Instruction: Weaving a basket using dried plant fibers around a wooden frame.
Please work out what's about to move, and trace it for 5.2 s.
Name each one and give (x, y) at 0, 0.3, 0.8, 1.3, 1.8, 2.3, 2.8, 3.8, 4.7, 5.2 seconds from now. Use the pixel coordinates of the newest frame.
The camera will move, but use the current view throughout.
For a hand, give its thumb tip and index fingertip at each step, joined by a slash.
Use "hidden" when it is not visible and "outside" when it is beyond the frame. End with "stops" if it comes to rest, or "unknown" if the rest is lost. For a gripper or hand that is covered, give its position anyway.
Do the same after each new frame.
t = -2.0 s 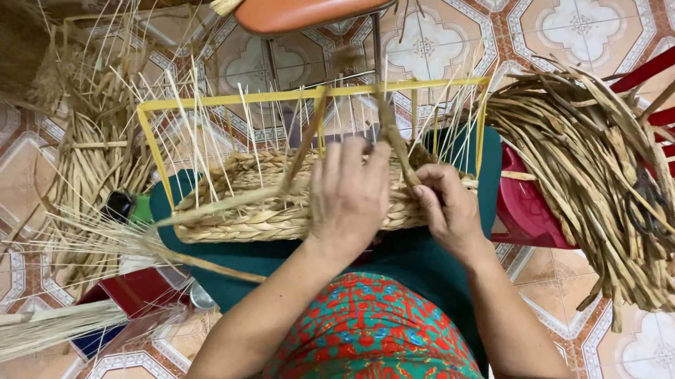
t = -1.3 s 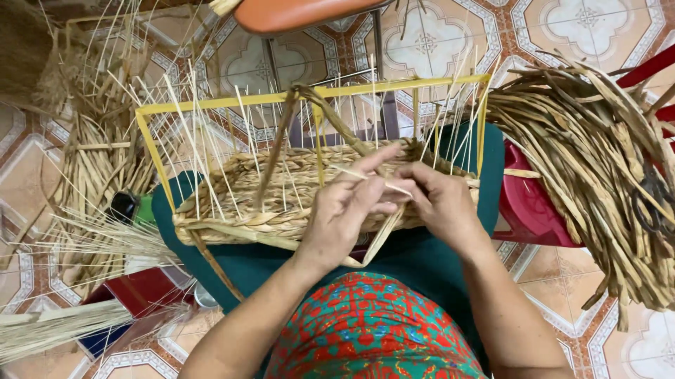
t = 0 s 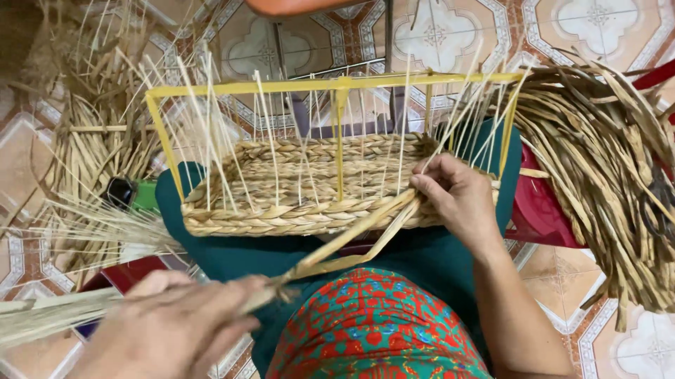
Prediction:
woven basket with yellow frame: (337, 177) (345, 178) (347, 171) (341, 176) (337, 179) (338, 177) (342, 176) (344, 168) (339, 170) (354, 170)
black scissors: (659, 208) (659, 208) (659, 208) (659, 208) (659, 208) (659, 208) (659, 208) (659, 208) outside (574, 220)
dried fiber strand with brown tip: (332, 244) (310, 222) (319, 208) (280, 199) (292, 265) (350, 222) (350, 205) (332, 198) (332, 198) (312, 197)
bent dried fiber strand: (353, 260) (303, 277) (256, 272) (279, 144) (274, 153) (350, 207) (327, 217) (276, 241) stops
left hand: (246, 329)/(249, 288) (202, 245)/(185, 217) (363, 246)/(372, 207) (390, 205)/(385, 198) (358, 176)/(389, 174) (328, 227)/(321, 210) (312, 218)/(310, 200) (236, 205)/(230, 198) (232, 205)/(228, 205) (235, 211)/(229, 210)
right hand: (415, 180)/(418, 179) (415, 181)/(419, 179) (459, 179)/(451, 168) (408, 191)/(412, 177) (405, 186)/(398, 182) (402, 185)/(406, 181) (383, 215)/(382, 186) (587, 205)/(587, 199) (662, 192)/outside (521, 233)/(503, 188)

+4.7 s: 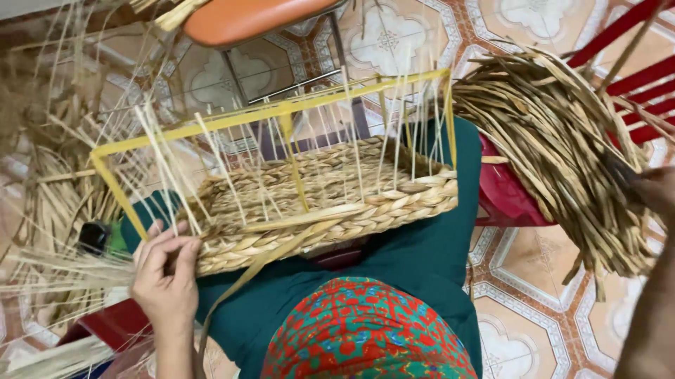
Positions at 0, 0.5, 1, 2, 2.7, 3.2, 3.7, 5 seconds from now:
woven basket with yellow frame: (301, 189) (313, 190) (310, 185) (311, 181) stops
black scissors: (624, 177) (523, 215) (312, 294) (484, 211) (514, 187) (509, 188) (499, 191) (499, 191)
dried fiber strand with brown tip: (295, 219) (273, 222) (274, 223) hidden hidden hidden hidden hidden
bent dried fiber strand: (237, 284) (237, 284) (237, 284) (237, 284) (237, 284) (239, 273) (316, 163) (165, 262)
left hand: (191, 240)/(187, 240) (191, 249)/(184, 249) (196, 256)/(192, 257) (108, 297)/(76, 292) (216, 245)/(213, 235) (342, 215)/(343, 189) (346, 208)/(337, 201) (287, 223)/(282, 194)
right hand: (614, 171)/(626, 168) (472, 239)/(456, 192) (355, 310)/(323, 279) (475, 234)/(471, 195) (511, 192)/(526, 180) (489, 163)/(482, 153) (363, 188)/(366, 176) (341, 201)/(340, 185)

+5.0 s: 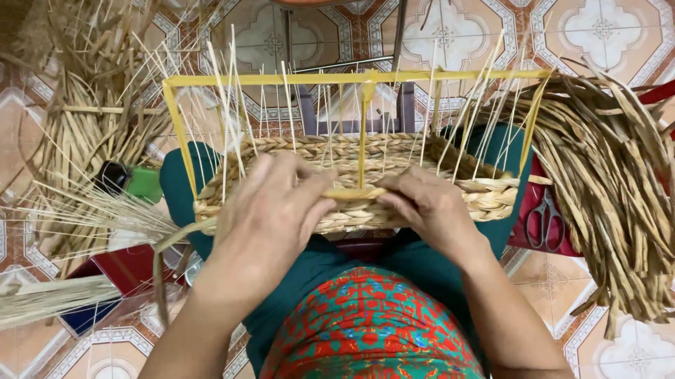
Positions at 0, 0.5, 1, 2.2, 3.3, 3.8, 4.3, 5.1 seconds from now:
woven basket with yellow frame: (359, 171) (362, 172) (360, 171) (361, 177) (367, 183) (369, 173) (374, 166) (374, 166)
long dried fiber strand: hidden hidden hidden hidden hidden hidden (602, 212) (362, 238)
bent dried fiber strand: (195, 226) (325, 169) (238, 243) (325, 273) (298, 287) stops
left hand: (337, 214)/(337, 183) (383, 151)/(390, 146) (347, 208)/(329, 166) (351, 170)/(349, 136) (225, 223)/(224, 198) (212, 208)/(211, 184) (358, 265)/(368, 254) unknown
right hand: (383, 199)/(386, 183) (407, 178)/(404, 168) (387, 190)/(380, 181) (368, 184)/(367, 178) (552, 192)/(541, 172) (594, 207)/(601, 206) outside (465, 293)/(442, 280)

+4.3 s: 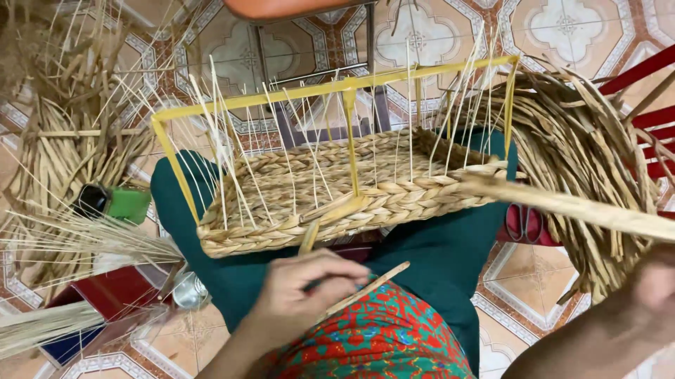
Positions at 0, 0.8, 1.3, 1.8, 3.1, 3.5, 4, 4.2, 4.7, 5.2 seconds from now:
woven basket with yellow frame: (351, 179) (351, 179) (359, 173) (365, 175) (366, 176) (367, 176) (374, 177) (370, 177) (367, 176) (373, 176)
long dried fiber strand: (575, 207) (340, 252) (49, 307) (234, 267) (241, 272) (265, 258) (172, 308) (191, 297) (325, 233) (308, 258)
bent dried fiber strand: (353, 295) (353, 295) (284, 282) (338, 286) (338, 286) (244, 289) (224, 150) (335, 178) (239, 230) (153, 283)
right hand: (668, 207)/(660, 207) (450, 297)/(428, 286) (338, 237)/(317, 213) (389, 202)/(385, 187) (384, 190)/(378, 177) (358, 213)/(350, 182) (361, 197)/(362, 182) (366, 193)/(364, 179) (349, 204)/(344, 193) (353, 186)/(354, 181)

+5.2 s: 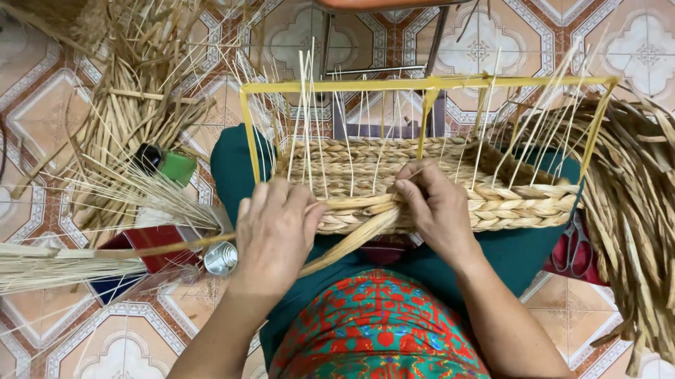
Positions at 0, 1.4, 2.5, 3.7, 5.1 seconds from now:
long dried fiber strand: (343, 247) (276, 74) (248, 211) (342, 222) (291, 217)
bent dried fiber strand: (200, 244) (236, 253) hidden (276, 158) hidden
left hand: (329, 210)/(315, 199) (351, 173)/(370, 178) (329, 236)/(342, 200) (339, 199)/(352, 197) (289, 229)/(291, 203)
right hand: (399, 184)/(402, 179) (392, 188)/(391, 181) (388, 190)/(388, 181) (369, 187)/(369, 180) (335, 222)/(330, 196)

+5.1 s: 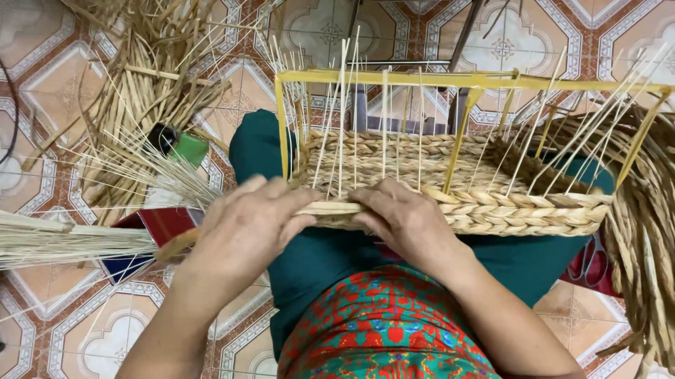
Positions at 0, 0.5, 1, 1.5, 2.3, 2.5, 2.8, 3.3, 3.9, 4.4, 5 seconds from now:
long dried fiber strand: (316, 208) (298, 93) (265, 205) (318, 208) (331, 213) (309, 230) (317, 226) (333, 219) (174, 275) (144, 214) (250, 198)
bent dried fiber strand: hidden (344, 207) (332, 241) (320, 250) (236, 119) (256, 113) (266, 106) (222, 219) (228, 181) (267, 193) (313, 207)
left hand: (315, 220)/(318, 195) (354, 161)/(365, 153) (332, 251)/(346, 220) (301, 223)/(291, 203) (323, 192)/(329, 203) (342, 187)/(349, 190) (347, 212)/(345, 196) (330, 242)/(321, 193) (307, 213)/(311, 197) (290, 202)/(284, 192) (318, 157)/(328, 170)
right hand: (360, 217)/(357, 191) (380, 190)/(380, 178) (368, 186)/(364, 178) (364, 188)/(368, 182) (349, 198)/(354, 187) (358, 194)/(358, 179) (358, 188)/(356, 181) (350, 189)/(352, 175) (338, 205)/(331, 188) (335, 204)/(339, 191) (355, 187)/(354, 176)

